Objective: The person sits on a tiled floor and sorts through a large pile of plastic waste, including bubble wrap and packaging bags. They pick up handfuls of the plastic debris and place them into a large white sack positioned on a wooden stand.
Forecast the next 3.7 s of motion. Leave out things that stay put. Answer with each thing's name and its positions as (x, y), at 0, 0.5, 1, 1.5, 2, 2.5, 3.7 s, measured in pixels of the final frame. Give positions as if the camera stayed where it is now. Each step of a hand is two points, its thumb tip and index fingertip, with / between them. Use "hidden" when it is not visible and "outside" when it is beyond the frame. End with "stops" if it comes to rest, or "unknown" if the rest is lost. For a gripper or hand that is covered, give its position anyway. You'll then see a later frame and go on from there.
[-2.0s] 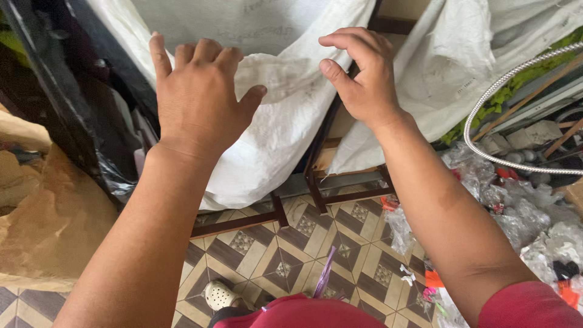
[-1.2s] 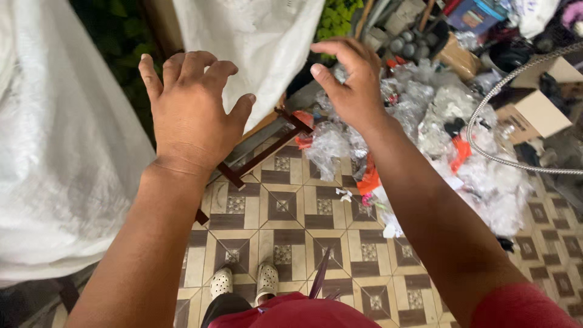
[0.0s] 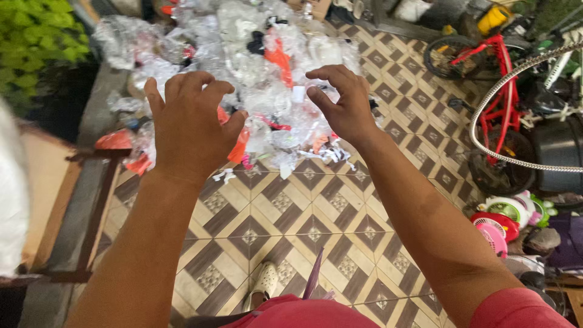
left hand: (242, 117)/(229, 93) (307, 102)/(303, 84) (336, 88)/(336, 72) (351, 72)/(349, 57) (367, 60)/(362, 46) (364, 54)/(361, 40) (346, 61)/(337, 51)
right hand: (309, 92)/(310, 78) (365, 88)/(370, 76) (393, 86)/(399, 77) (398, 62)/(402, 53) (403, 44)/(403, 37) (401, 42)/(403, 34) (405, 49)/(405, 41)

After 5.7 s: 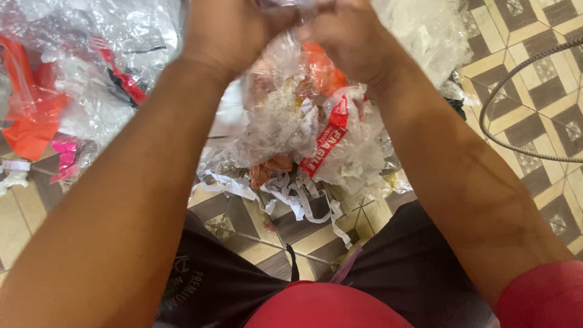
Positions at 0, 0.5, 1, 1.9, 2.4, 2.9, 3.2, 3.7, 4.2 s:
bunch of clear plastic wrap with red-lettered bag: (278, 36) (256, 39) (234, 41) hidden hidden (177, 51) (160, 37) outside outside
bunch of crumpled plastic with red tape and paper: hidden hidden hidden hidden (289, 93) (311, 68) (322, 17) outside outside
right hand: (308, 28)/(298, 6) (251, 153)/(211, 106) (246, 18)/outside (283, 120)/(242, 110) (281, 64)/(267, 45) (309, 30)/(309, 8) (336, 12)/outside outside outside

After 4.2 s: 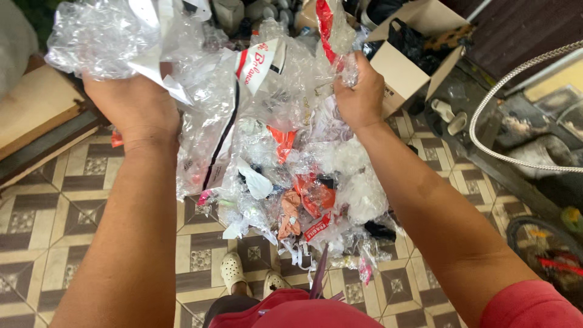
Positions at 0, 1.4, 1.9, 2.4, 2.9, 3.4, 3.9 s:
bunch of clear plastic wrap with red-lettered bag: (191, 77) outside hidden hidden hidden hidden hidden
bunch of crumpled plastic with red tape and paper: (323, 73) outside outside outside hidden hidden hidden
right hand: (337, 76)/(345, 56) outside outside unknown

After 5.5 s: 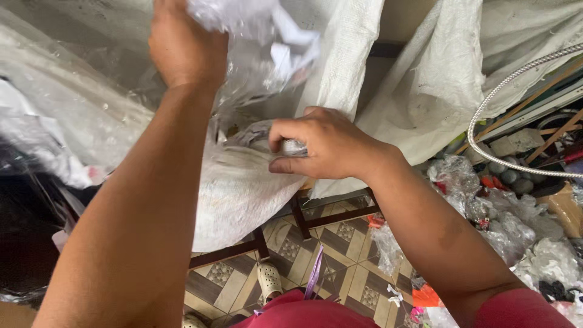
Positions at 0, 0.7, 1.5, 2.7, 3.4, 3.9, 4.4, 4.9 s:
bunch of clear plastic wrap with red-lettered bag: (255, 50) (184, 98) (207, 75) (224, 81) hidden hidden hidden hidden
left hand: (213, 30)/(188, 6) (104, 38)/outside (169, 24)/outside (233, 132)/(218, 110) (343, 168)/(347, 150) (429, 240)/(439, 224) (514, 296)/(523, 281) outside
right hand: (273, 173)/(280, 150) (214, 148)/(206, 97) (217, 105)/(232, 112) (265, 95)/(262, 71) (434, 189)/(440, 174) (543, 323)/(553, 310) outside outside

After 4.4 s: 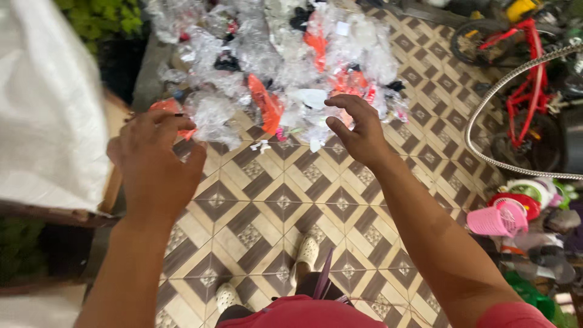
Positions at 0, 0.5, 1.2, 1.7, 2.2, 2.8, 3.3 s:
left hand: (201, 145)/(190, 127) (280, 118)/(274, 103) (334, 86)/(330, 74) (333, 79)/(329, 66) (299, 86)/(292, 76) (293, 98)/(286, 88) (282, 108)/(275, 99)
right hand: (328, 120)/(329, 103) (396, 112)/(399, 96) (447, 85)/(453, 69) (429, 76)/(433, 60) (373, 68)/(371, 53) (345, 78)/(342, 65) (328, 98)/(326, 85)

